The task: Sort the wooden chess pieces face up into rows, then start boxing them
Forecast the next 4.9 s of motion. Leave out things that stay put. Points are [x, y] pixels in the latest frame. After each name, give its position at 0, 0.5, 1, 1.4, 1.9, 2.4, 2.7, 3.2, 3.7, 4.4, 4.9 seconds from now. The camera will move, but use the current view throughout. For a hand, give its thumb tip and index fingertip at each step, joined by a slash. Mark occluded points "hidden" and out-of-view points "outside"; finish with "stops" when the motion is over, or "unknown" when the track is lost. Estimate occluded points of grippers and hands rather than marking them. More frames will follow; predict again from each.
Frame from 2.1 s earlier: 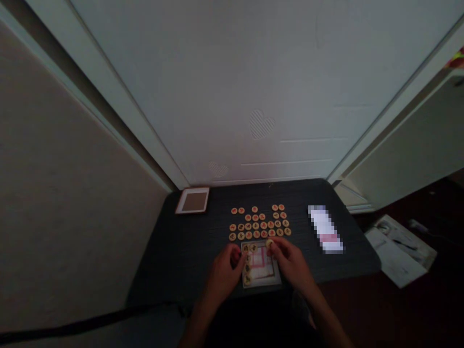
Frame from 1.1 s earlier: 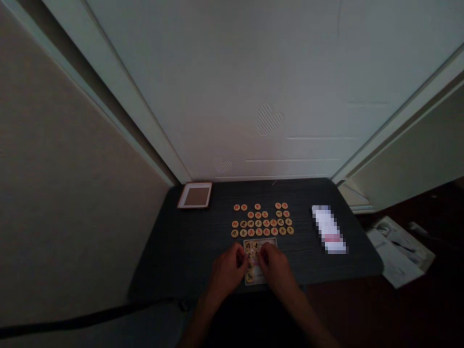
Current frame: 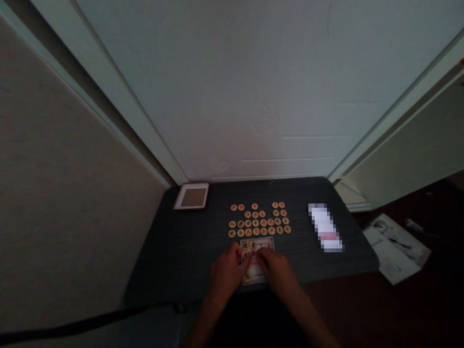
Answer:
round wooden chess piece with dark character: [278, 221] [278, 221] [278, 221] [278, 221] [278, 221] [278, 220] [278, 221] [269, 244] [263, 249] [266, 249] [262, 242]
left hand: [249, 253]/[241, 257] [252, 253]/[241, 259] [248, 239]/[245, 243] [279, 220]/[278, 219] [280, 222]/[278, 220] [280, 221]/[278, 218] [281, 224]/[279, 219] [274, 250]/[273, 243] [265, 254]/[264, 250] [264, 255]/[265, 245] [260, 246]/[262, 239]
right hand: [261, 258]/[255, 260] [279, 250]/[274, 248] [291, 240]/[289, 238] [295, 238]/[293, 238] [296, 238]/[293, 238] [296, 239]/[293, 237] [296, 239]/[293, 237] [286, 250]/[283, 246] [270, 258]/[265, 251] [267, 257]/[262, 246] [267, 247]/[260, 238]

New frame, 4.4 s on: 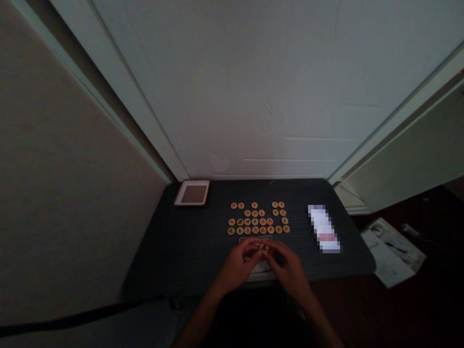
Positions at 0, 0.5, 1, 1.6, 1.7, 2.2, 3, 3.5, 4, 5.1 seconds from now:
left hand: [263, 254]/[264, 244] [259, 244]/[261, 238] [259, 246]/[261, 243] [265, 253]/[263, 244] [264, 252]/[263, 243] [262, 247]/[263, 246] [262, 248]/[263, 244] [263, 251]/[264, 247] [265, 253]/[268, 249] [248, 251]/[250, 248]
right hand: [266, 256]/[261, 245] [266, 246]/[259, 237] [264, 248]/[261, 238] [270, 252]/[263, 247] [270, 253]/[263, 247] [270, 252]/[266, 243] [267, 253]/[263, 244] [268, 253]/[263, 245] [270, 252]/[265, 250] [262, 253]/[260, 248]

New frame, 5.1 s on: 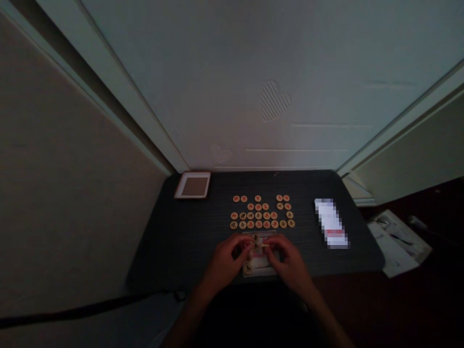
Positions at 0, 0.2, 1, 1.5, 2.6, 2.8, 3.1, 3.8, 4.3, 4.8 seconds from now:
round wooden chess piece with dark character: [265, 246] [261, 249] [254, 254] [254, 255] hidden hidden hidden hidden [255, 256] [255, 256]
left hand: [250, 247]/[252, 243] [243, 251]/[245, 249] [246, 255]/[242, 255] [246, 255]/[243, 257] [260, 264]/[261, 261] [257, 262]/[259, 261] [256, 261]/[258, 262] [246, 257]/[242, 262] [242, 251]/[239, 257] [239, 234]/[235, 241]
right hand: [265, 249]/[263, 244] [264, 254]/[260, 250] [257, 256]/[256, 256] [260, 258]/[256, 257] [272, 254]/[268, 252] [276, 251]/[272, 250] [276, 250]/[273, 252] [260, 259]/[254, 257] [273, 245]/[268, 244] [297, 228]/[295, 225]

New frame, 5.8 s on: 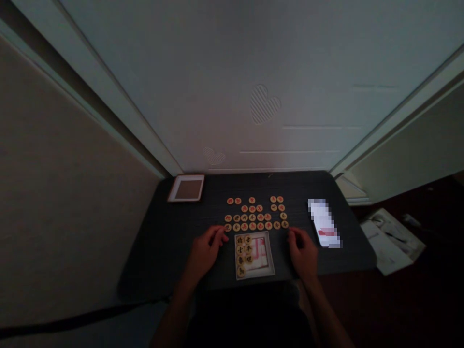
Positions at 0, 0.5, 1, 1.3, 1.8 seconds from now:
left hand: [224, 231]/[226, 231] [220, 225]/[219, 224] [226, 226]/[227, 222] [232, 232]/[237, 227] [236, 233]/[241, 232]

